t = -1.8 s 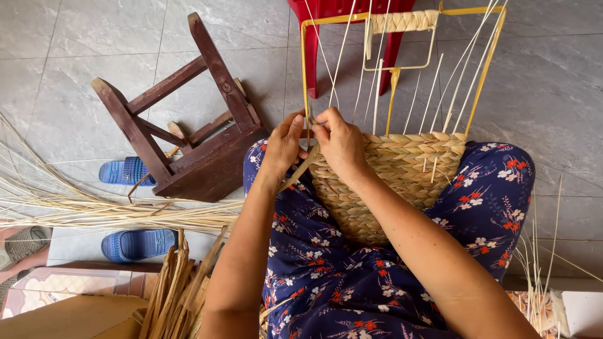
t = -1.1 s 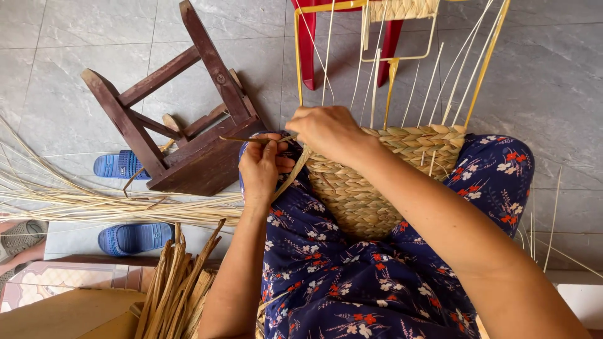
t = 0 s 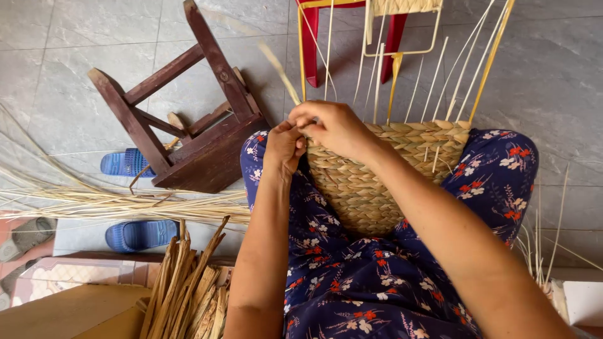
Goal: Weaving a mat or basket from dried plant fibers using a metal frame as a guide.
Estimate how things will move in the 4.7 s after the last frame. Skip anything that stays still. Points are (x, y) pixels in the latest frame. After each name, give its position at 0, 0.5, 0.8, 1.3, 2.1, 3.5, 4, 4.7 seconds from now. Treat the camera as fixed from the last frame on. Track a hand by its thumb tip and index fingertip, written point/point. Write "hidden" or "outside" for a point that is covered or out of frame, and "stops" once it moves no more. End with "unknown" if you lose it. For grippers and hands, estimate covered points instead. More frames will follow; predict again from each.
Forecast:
thin pale dried fiber strand: (278, 68) (353, 68) (381, 120) (409, 198) (343, 187) stops
wide tan dried fiber strand: hidden hidden hidden hidden hidden (210, 225) (257, 202) (387, 125)
left hand: (304, 124)/(306, 119) (311, 132)/(313, 121) (303, 135)/(307, 120) (314, 130)/(314, 123) (297, 104)/(303, 99) (210, 228)/(209, 229) (304, 137)/(304, 129) (311, 169)/(315, 162)
right hand: (305, 127)/(296, 119) (325, 119)/(323, 107) (338, 157)/(336, 159) (348, 135)/(337, 122) (354, 128)/(366, 129) (372, 136)/(377, 133) (371, 141)/(374, 134) (494, 90)/(485, 93)

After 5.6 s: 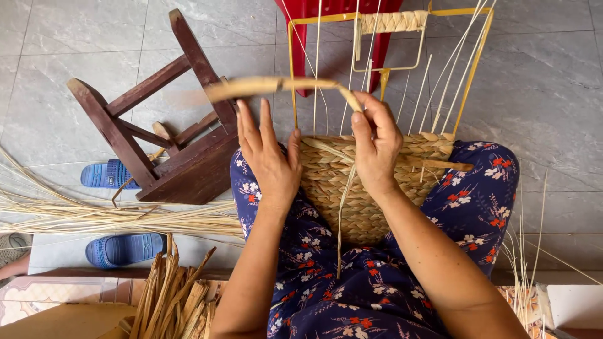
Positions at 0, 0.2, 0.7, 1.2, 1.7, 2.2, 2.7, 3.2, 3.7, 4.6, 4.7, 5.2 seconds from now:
thin pale dried fiber strand: (342, 200) (342, 200) (342, 200) (342, 200) (342, 200) (310, 209) (370, 123) (314, 116) (361, 137) (340, 138) (338, 142) (355, 203)
wide tan dried fiber strand: (330, 86) (304, 98) (293, 101) (279, 138) (386, 169) (382, 161) (355, 151) (330, 155) (367, 194) (380, 77) (376, 77) (393, 97)
left hand: (293, 124)/(265, 103) (298, 119)/(294, 104) (296, 113)/(302, 114) (238, 135)/(250, 134) (305, 150)/(314, 125) (313, 130)/(308, 124) (322, 144)/(322, 134) (306, 124)/(304, 122) (316, 127)/(321, 125) (326, 127)/(316, 128) (323, 132)/(313, 128) (335, 129)/(334, 127)
right hand: (355, 112)/(356, 95) (325, 127)/(316, 105) (309, 140)/(306, 125) (329, 138)/(337, 138) (338, 153)/(327, 148) (314, 189)/(317, 180) (367, 121)/(366, 116) (330, 132)/(329, 134) (371, 143)/(379, 139) (349, 144)/(341, 139) (349, 138)/(337, 127) (360, 154)/(344, 152)

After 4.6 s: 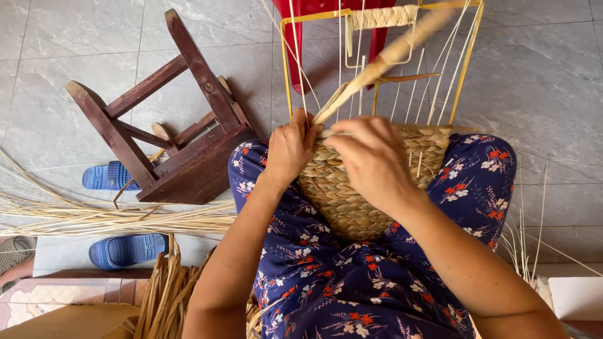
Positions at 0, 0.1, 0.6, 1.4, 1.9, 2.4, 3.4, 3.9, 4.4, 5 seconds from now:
thin pale dried fiber strand: (330, 135) (330, 139) (350, 200) (361, 179) hidden hidden hidden hidden hidden hidden
wide tan dried fiber strand: (372, 73) (368, 73) (386, 93) (355, 135) (424, 140) (411, 86) (361, 176) (362, 132) (353, 97) (365, 133)
left hand: (320, 125)/(309, 126) (316, 130)/(306, 126) (328, 126)/(327, 125) (320, 127)/(312, 110) (335, 142)/(334, 134) (329, 128)/(324, 120) (331, 131)/(322, 115) (349, 145)/(350, 136) (331, 132)/(326, 126) (345, 122)/(346, 120)
right hand: (341, 141)/(333, 136) (342, 135)/(330, 125) (353, 151)/(337, 149) (356, 142)/(368, 137) (347, 131)/(345, 127) (340, 126)/(337, 115) (362, 147)/(377, 132) (363, 133)/(364, 128) (344, 121)/(342, 120) (372, 137)/(386, 135)

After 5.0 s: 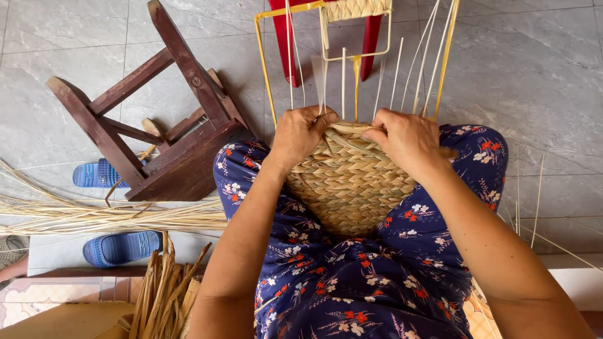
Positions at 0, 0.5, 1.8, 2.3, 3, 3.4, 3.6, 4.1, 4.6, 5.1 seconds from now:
wide tan dried fiber strand: (356, 128) (396, 138) (366, 182) (365, 176) (356, 113) (350, 79) (349, 76) (336, 82) (391, 125) (396, 119)
left hand: (334, 117)/(335, 115) (332, 115)/(329, 110) (331, 119)/(334, 118) (325, 119)/(317, 112) (352, 131)/(346, 127) (342, 120)/(333, 125) (335, 117)/(326, 122) (344, 118)/(341, 114) (339, 127)/(339, 114) (343, 119)/(348, 112)
right hand: (363, 132)/(377, 129) (330, 160)/(349, 139) (354, 128)/(353, 119) (369, 133)/(382, 132) (365, 99)/(371, 101) (358, 124)/(360, 106) (348, 170)/(350, 167) (354, 102)/(346, 94) (390, 127)/(393, 120) (351, 172)/(371, 150)

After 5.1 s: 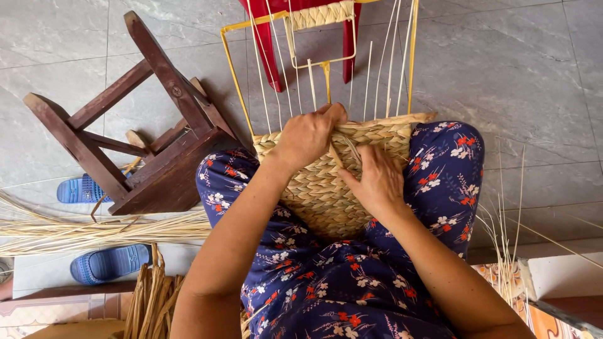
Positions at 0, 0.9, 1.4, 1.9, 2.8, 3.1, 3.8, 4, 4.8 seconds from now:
wide tan dried fiber strand: (382, 122) (355, 130) (362, 151) (370, 154) (368, 155) (373, 156) (373, 155) (369, 149) (371, 157)
left hand: (330, 123)/(335, 116) (338, 132)/(332, 127) (350, 135)/(353, 121) (350, 122)/(352, 115) stops
right hand: (341, 175)/(359, 154) (350, 118)/(347, 104) (365, 128)/(375, 107) (383, 129)/(382, 122) (516, 160)/(516, 167) (341, 233)/(340, 232) (331, 239)/(334, 240) (406, 165)/(399, 176) (477, 185)/(476, 188)

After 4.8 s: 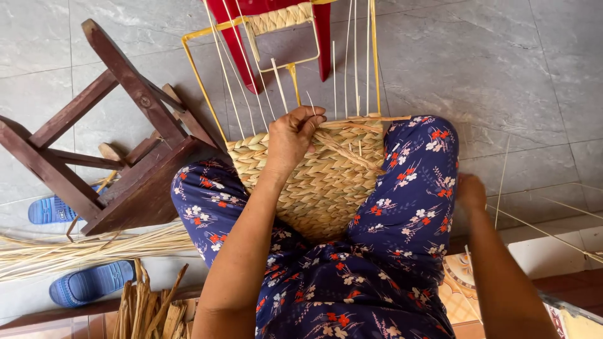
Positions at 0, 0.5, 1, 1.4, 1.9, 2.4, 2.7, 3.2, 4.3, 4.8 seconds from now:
woven panel on yellow metal frame: (306, 144) (306, 142) (307, 142) (307, 140) (306, 141) (308, 142) (307, 140) (306, 138) (308, 130) (309, 135)
long thin white reed: hidden (493, 45) (575, 26) (327, 140) (381, 157) (382, 150) (372, 148) (347, 149) (358, 172) (361, 178)
left hand: (321, 119)/(322, 112) (322, 117)/(323, 110) (322, 119)/(323, 112) (329, 117)/(324, 119) (328, 115)/(324, 117) (328, 115)/(323, 118) (326, 112)/(322, 116) (324, 111)/(322, 111) (327, 107)/(323, 106) (330, 110)/(326, 109)
right hand: (459, 172)/(458, 175) (504, 50)/(492, 60) (541, 94)/(534, 81) (346, 155)/(340, 150) (484, 210)/(473, 213) (530, 236)/(526, 243) (525, 201)/(528, 186) (378, 177)/(375, 168) (452, 310)/(452, 300) unknown

